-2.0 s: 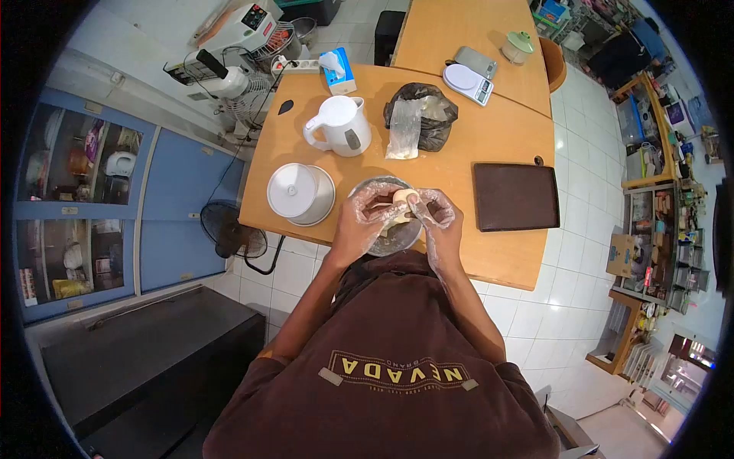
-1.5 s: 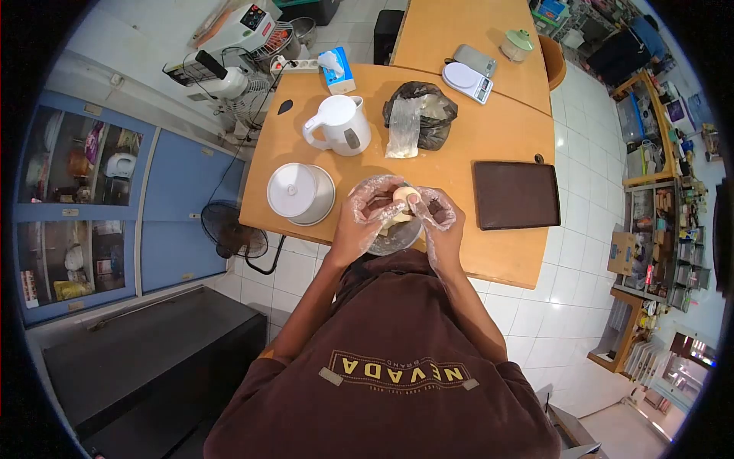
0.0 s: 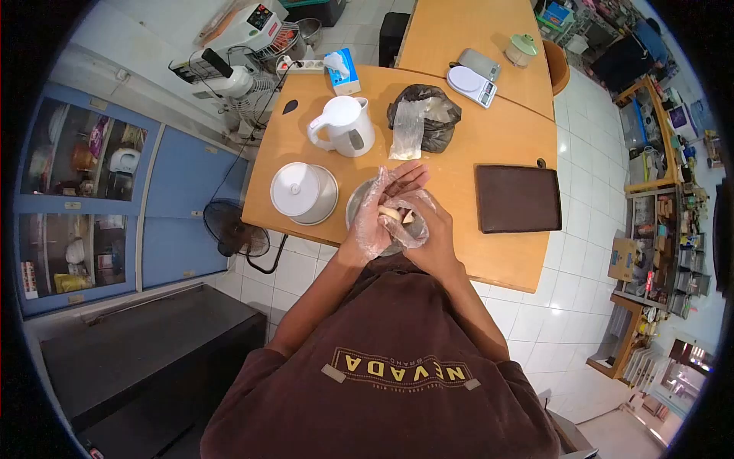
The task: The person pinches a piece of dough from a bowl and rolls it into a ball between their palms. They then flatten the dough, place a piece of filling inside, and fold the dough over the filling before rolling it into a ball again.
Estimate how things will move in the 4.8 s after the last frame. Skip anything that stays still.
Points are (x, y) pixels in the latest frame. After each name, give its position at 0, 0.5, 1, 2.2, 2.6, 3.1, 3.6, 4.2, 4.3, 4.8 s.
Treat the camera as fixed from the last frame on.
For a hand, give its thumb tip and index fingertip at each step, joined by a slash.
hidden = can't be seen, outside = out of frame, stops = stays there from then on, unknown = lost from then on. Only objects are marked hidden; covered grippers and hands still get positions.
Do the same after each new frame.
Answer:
small piece of pale dough: (390, 215) (397, 219) (409, 226) (401, 229) (407, 227) (396, 223) (384, 208) (412, 195) stops
left hand: (380, 168)/(415, 163) (368, 175)/(405, 158) (382, 218)/(411, 144) (357, 223)/(386, 133) (373, 214)/(399, 140) (348, 188)/(395, 134) (337, 160)/(393, 134) (386, 172)/(417, 167) (391, 186)/(416, 180) (394, 198)/(404, 189)
right hand: (390, 220)/(394, 205) (399, 206)/(385, 147) (471, 227)/(426, 134) (456, 241)/(414, 135) (465, 226)/(429, 129) (409, 213)/(406, 130) (402, 219)/(402, 187) (411, 207)/(415, 184) (415, 204)/(418, 183) (410, 207)/(413, 191)

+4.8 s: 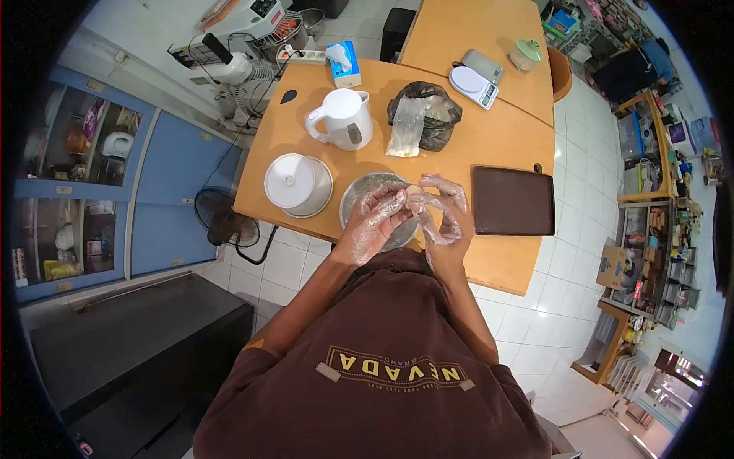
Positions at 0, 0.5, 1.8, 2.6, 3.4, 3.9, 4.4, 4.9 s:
small piece of pale dough: (414, 196) (410, 196) (415, 197) (418, 196) (411, 212) (408, 212) (401, 211) (410, 211)
left hand: (395, 197)/(405, 187) (396, 201)/(403, 182) (406, 203)/(417, 183) (414, 205)/(424, 185) (402, 219)/(411, 208) (399, 214)/(412, 201) stops
right hand: (412, 207)/(416, 190) (412, 207)/(416, 194) (418, 207)/(420, 188) (423, 206)/(421, 190) (426, 228)/(420, 204) (426, 224)/(423, 204) stops

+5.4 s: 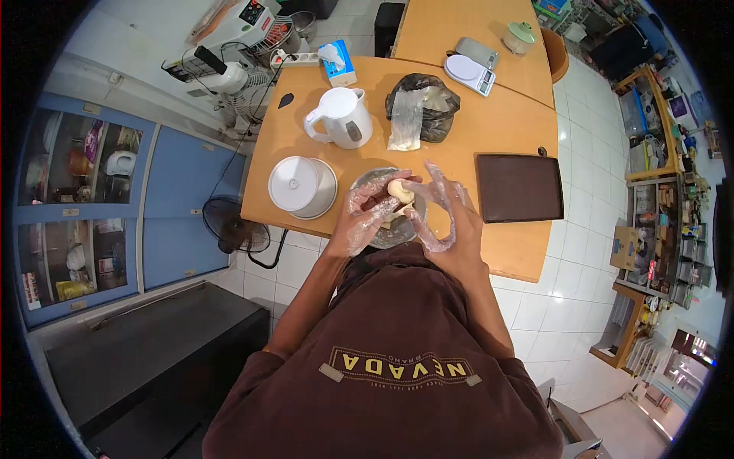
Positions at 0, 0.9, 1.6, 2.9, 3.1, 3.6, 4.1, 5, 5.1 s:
small piece of pale dough: (400, 192) (406, 197) (402, 201) (406, 213) (401, 221) (389, 207) (376, 194) (348, 190) (352, 189)
left hand: (397, 199)/(406, 172) (392, 200)/(406, 176) (396, 199)/(403, 173) (392, 211)/(407, 195) (390, 222)/(406, 205) (383, 205)/(388, 198) (361, 189)/(375, 185) (337, 141)/(387, 147) (338, 144)/(385, 144)
right hand: (417, 215)/(430, 170) (416, 215)/(427, 184) (411, 217)/(412, 184) (419, 222)/(420, 203) (418, 224)/(417, 209) (396, 223)/(392, 195) (377, 199)/(378, 181) (351, 207)/(347, 177) (342, 194)/(347, 152)

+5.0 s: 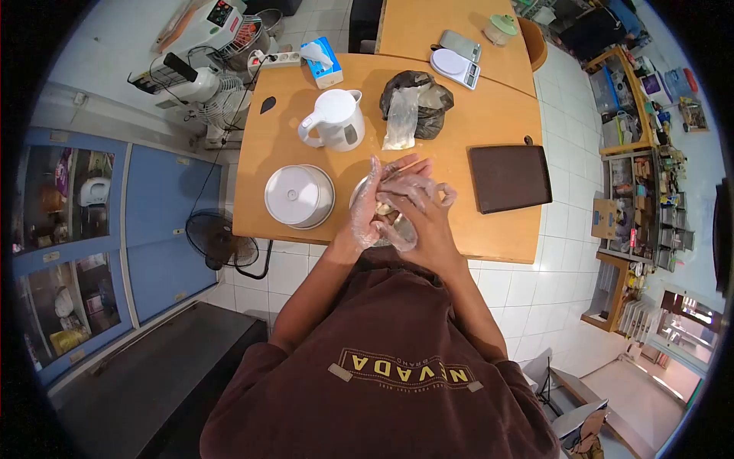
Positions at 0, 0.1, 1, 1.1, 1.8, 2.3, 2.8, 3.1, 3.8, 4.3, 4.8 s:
small piece of pale dough: (384, 207) (386, 204) (416, 213) (414, 215) (426, 229) (429, 229) (433, 223) (433, 218) hidden hidden hidden
left hand: (369, 155)/(416, 159) (369, 159)/(413, 156) (369, 205)/(398, 129) (355, 207)/(391, 116) (403, 238)/(403, 135) (399, 228)/(404, 126) (394, 241)/(414, 126) (407, 221)/(407, 126) unknown
right hand: (388, 223)/(386, 194) (389, 215)/(395, 172) (457, 190)/(418, 119) (445, 192)/(412, 124) (482, 226)/(446, 127) (497, 239)/(447, 130) (479, 222)/(446, 127) (479, 208)/(448, 127) (452, 211)/(443, 131) (438, 213)/(431, 139) (416, 226)/(412, 157)

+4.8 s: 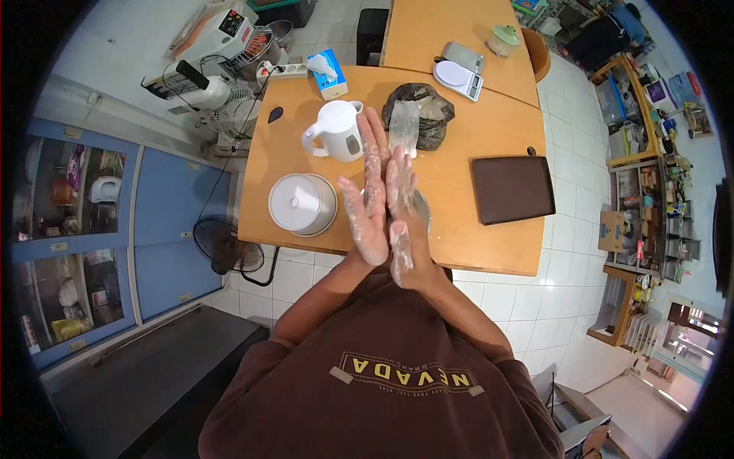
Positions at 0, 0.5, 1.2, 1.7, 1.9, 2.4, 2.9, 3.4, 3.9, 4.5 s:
small piece of pale dough: hidden hidden (407, 224) (392, 225) (410, 225) (412, 218) (434, 219) (427, 222) (412, 229) hidden
left hand: (331, 182)/(366, 123) (339, 182)/(367, 123) (372, 193)/(393, 130) (350, 169)/(372, 118) (380, 196)/(392, 129) (397, 199)/(403, 134) (421, 223)/(432, 165) (401, 222)/(423, 150) (375, 203)/(408, 143) (352, 189)/(386, 139)
right hand: (396, 228)/(396, 163) (396, 235)/(389, 168) (448, 200)/(424, 133) unknown

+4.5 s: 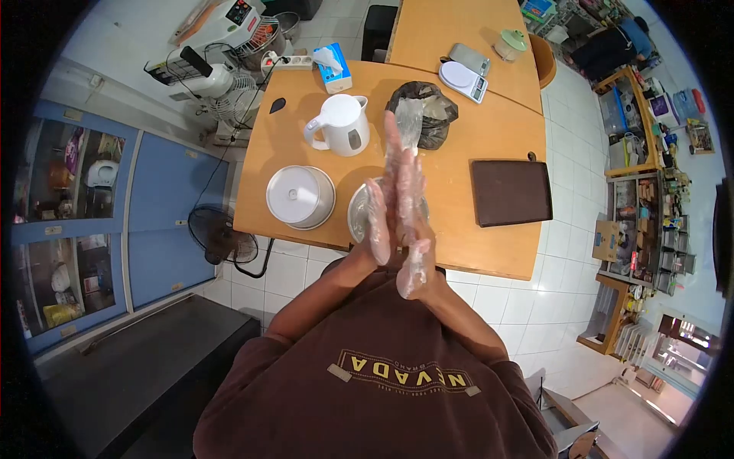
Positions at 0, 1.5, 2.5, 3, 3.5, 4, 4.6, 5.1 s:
left hand: (358, 182)/(393, 135) (364, 173)/(405, 127) (390, 164)/(425, 148) (392, 168)/(424, 158) (400, 170)/(430, 162) (403, 175)/(440, 179) unknown

